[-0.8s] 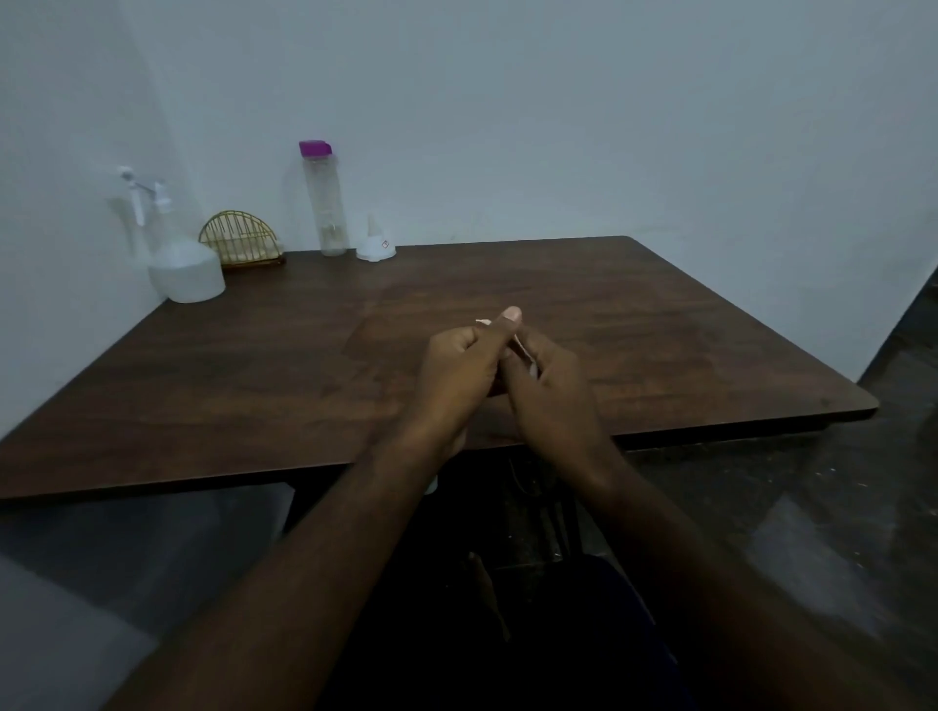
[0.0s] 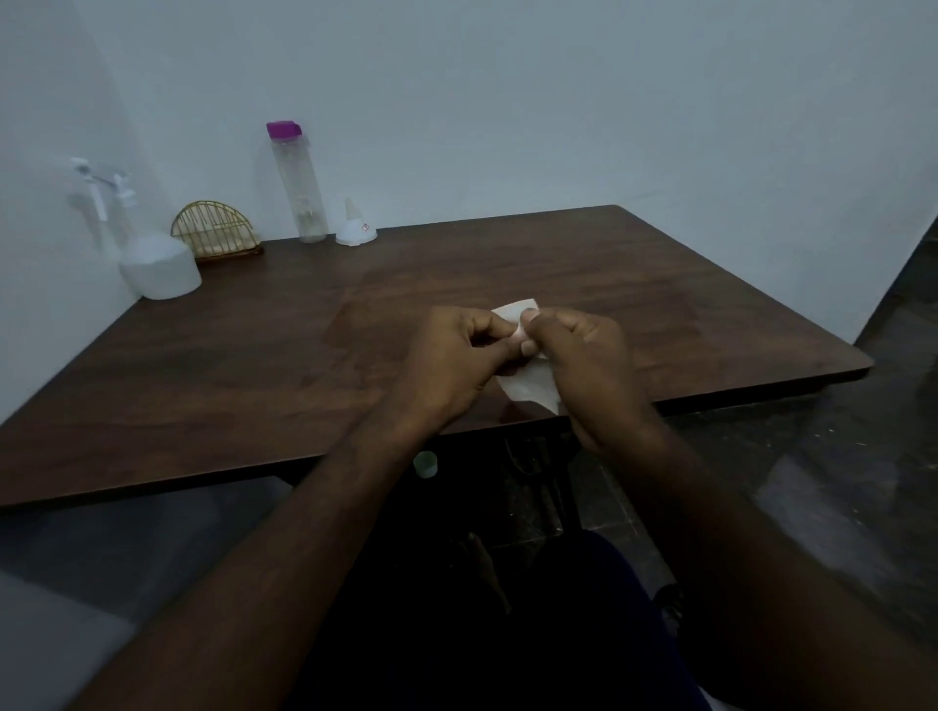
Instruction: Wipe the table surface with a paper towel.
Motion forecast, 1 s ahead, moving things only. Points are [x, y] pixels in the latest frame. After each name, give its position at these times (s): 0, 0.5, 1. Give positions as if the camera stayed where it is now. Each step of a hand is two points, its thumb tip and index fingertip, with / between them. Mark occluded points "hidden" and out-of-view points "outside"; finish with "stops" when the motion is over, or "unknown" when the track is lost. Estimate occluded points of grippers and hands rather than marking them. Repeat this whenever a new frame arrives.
white paper towel: [525, 359] [820, 434] [835, 665]
left hand: [528, 340]/[529, 346] [745, 385]/[745, 399] [763, 606]/[728, 587]
right hand: [531, 316]/[509, 339] [893, 392]/[851, 387] [834, 630]/[835, 647]

